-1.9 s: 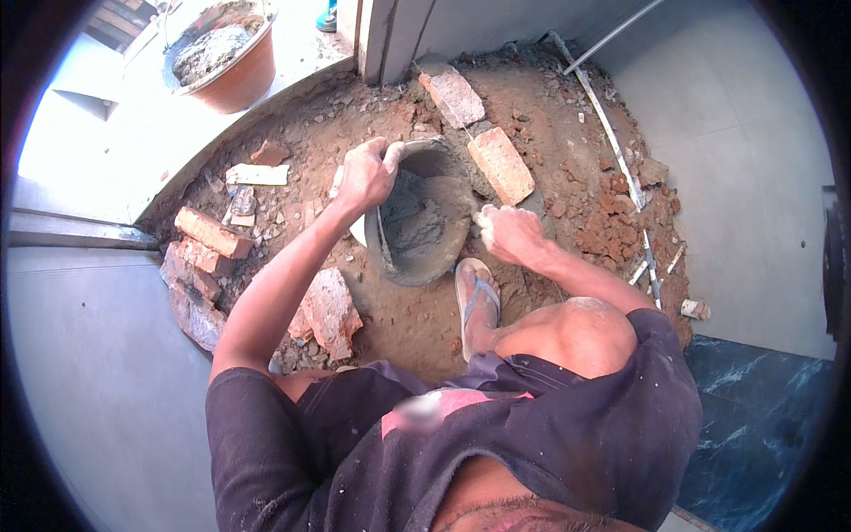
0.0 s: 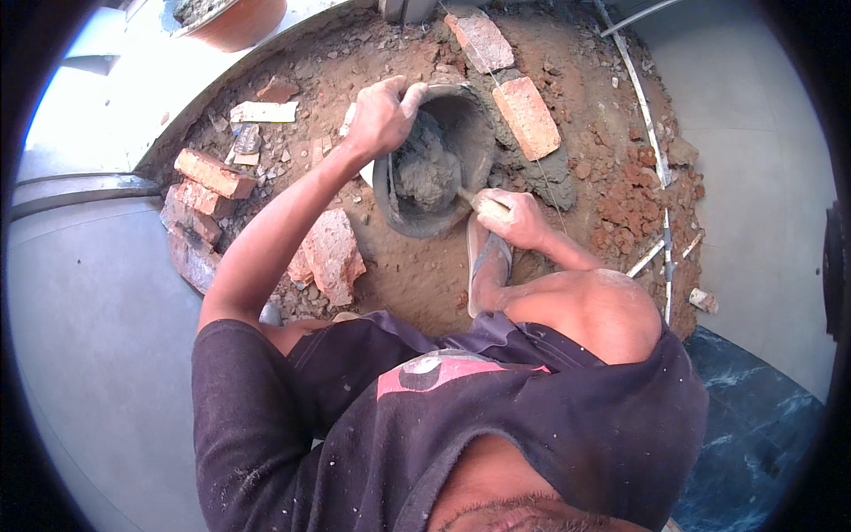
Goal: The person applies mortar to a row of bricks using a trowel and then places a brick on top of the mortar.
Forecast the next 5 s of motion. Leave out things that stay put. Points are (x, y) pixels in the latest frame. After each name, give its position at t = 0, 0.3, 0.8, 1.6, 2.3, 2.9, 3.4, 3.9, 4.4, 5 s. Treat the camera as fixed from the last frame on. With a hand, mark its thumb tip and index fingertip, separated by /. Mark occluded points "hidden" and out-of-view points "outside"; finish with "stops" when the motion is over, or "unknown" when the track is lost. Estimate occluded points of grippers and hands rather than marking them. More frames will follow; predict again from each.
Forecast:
metal trowel with wooden handle: (441, 181) (460, 150) (501, 122) (481, 121) (486, 115) (456, 140) (450, 138) (446, 135) stops
dark gray mortar bucket: (431, 160) (426, 160) (420, 151) (425, 148) (420, 148) (409, 144) (399, 143) stops
left hand: (423, 87)/(405, 100) (418, 86)/(403, 97) (401, 74)/(376, 97) (389, 77)/(372, 97) (377, 78)/(362, 98) (358, 75)/(346, 96) (337, 66)/(334, 88) (323, 73)/(320, 78) (326, 73)/(311, 88) (342, 73)/(335, 95)
right hand: (480, 215)/(479, 195) (498, 198)/(498, 173) (502, 189)/(520, 166) (490, 180)/(497, 173) (498, 184)/(504, 164) (487, 202)/(488, 191) (477, 205)/(487, 183) stops

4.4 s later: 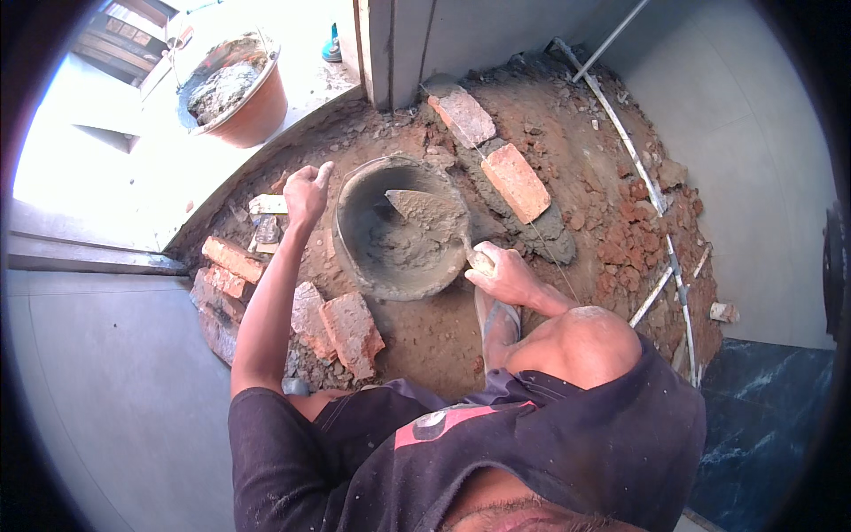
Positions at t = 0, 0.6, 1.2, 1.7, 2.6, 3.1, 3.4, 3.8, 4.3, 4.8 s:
metal trowel with wooden handle: (440, 215) (440, 218) (483, 217) (441, 264) (488, 210) (502, 189) (513, 179) (540, 137) (532, 151) (531, 145)
dark gray mortar bucket: (403, 227) (403, 227) (422, 233) (424, 233) (403, 228) stops
left hand: (332, 166)/(321, 181) (345, 167)/(343, 186) (385, 166)/(378, 185) (387, 167)/(381, 185) (352, 167)/(355, 182) stops
right hand: (471, 275)/(479, 254) (475, 275)/(481, 254) (521, 237)/(526, 229) (481, 272)/(480, 272) (528, 240)/(522, 240) (539, 223)/(534, 225) (546, 214)/(540, 215) (552, 186)/(558, 174) (568, 188)/(567, 171) (575, 166)/(566, 153)

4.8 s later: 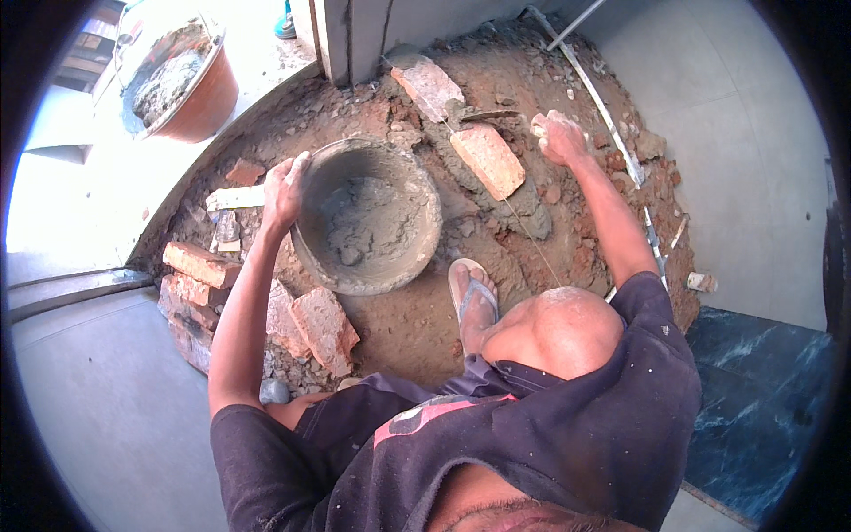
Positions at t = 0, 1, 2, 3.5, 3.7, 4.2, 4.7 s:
metal trowel with wooden handle: (501, 117) (494, 105) (487, 99) (512, 134) (492, 136) (491, 133) (410, 207)
right hand: (549, 138)/(539, 125) (540, 117)/(529, 107) (533, 117)/(521, 109) (530, 162)/(531, 160) (512, 165)/(513, 164) (517, 162)/(512, 158) (472, 233)/(460, 213)

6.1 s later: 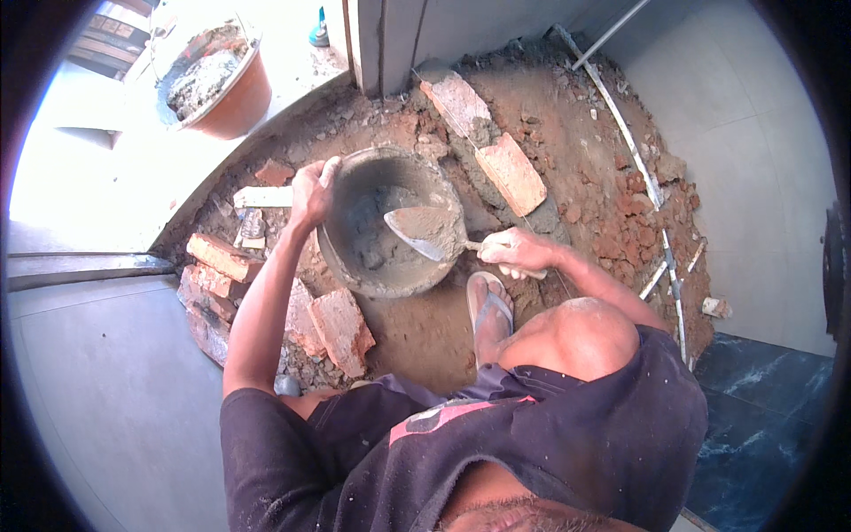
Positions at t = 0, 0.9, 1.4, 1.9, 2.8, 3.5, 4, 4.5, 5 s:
metal trowel with wooden handle: (439, 234) (525, 157) (503, 151) (523, 145) (504, 151) (521, 155) (483, 171) (496, 182) (526, 151)
right hand: (485, 258)/(486, 261) (544, 192)/(550, 187) (526, 179)/(527, 184) (543, 162)/(540, 173) (529, 170)/(533, 177) (537, 187)/(538, 194) (490, 205)/(505, 196) (501, 220)/(507, 218) (531, 180)/(534, 188)

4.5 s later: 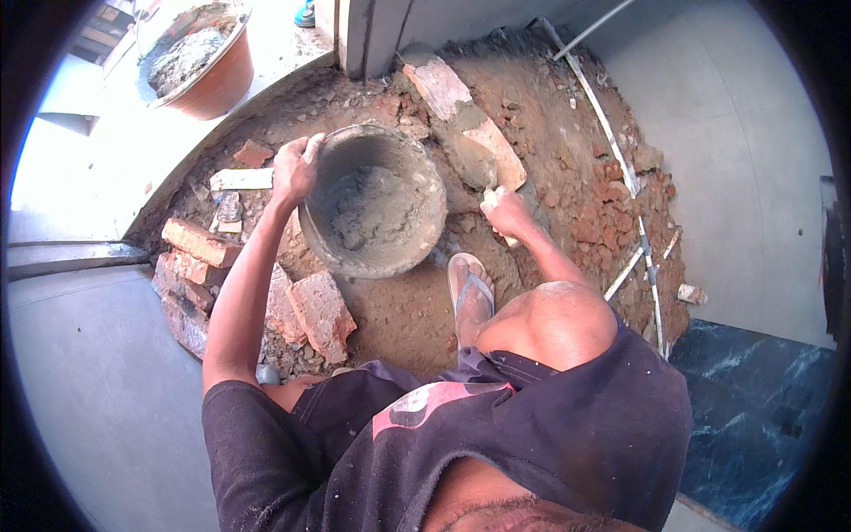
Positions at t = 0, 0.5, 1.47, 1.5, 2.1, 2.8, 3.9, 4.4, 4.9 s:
metal trowel with wooden handle: (477, 165) (508, 135) (531, 177) (531, 177) (542, 162) (436, 208) (408, 260) (416, 269) (559, 266)
dark gray mortar bucket: (372, 201) (370, 202) (372, 202) (371, 202) (373, 202) (415, 215) (425, 238) (418, 234) (405, 223)
left hand: (321, 136)/(313, 156) (316, 142)/(314, 157) (318, 137)/(317, 155) (318, 136)/(317, 155) (319, 134)/(323, 152) (404, 151)/(385, 166) (410, 179)/(393, 193) (396, 171)/(380, 188) (389, 148)/(380, 165)
right hand: (482, 202)/(488, 200) (513, 164)/(515, 172) (518, 220)/(525, 216) (519, 220)/(525, 215) (528, 207)/(537, 202) (461, 233)/(458, 228) (434, 277)/(434, 277) (435, 299)/(433, 296) (566, 305)/(560, 297)

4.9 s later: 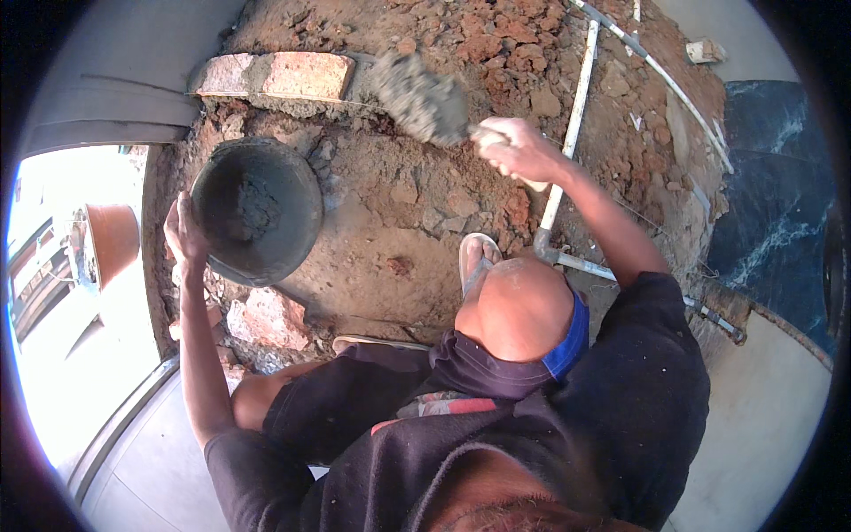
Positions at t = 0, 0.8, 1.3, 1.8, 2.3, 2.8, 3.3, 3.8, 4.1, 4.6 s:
metal trowel with wooden handle: (437, 114) (465, 74) (447, 86) (284, 190) (289, 202) (301, 205) (286, 241) (315, 195) (427, 106) (423, 63)
left hand: (181, 193)/(198, 199) (181, 187)/(195, 198) (184, 194)/(196, 196) (211, 179)/(217, 197) (215, 195)/(220, 208) (218, 205)/(223, 219) (205, 215)/(218, 228) (174, 235)/(191, 241) (176, 229)/(190, 229) (186, 209)/(193, 205)
right hand: (480, 152)/(477, 145) (500, 111)/(497, 93) (487, 98)/(476, 82) (311, 192)/(309, 184) (330, 199)/(326, 191) (334, 205)/(334, 198) (318, 258)/(313, 254) (371, 224)/(358, 215) (461, 159)/(456, 138) (459, 125)/(460, 93)

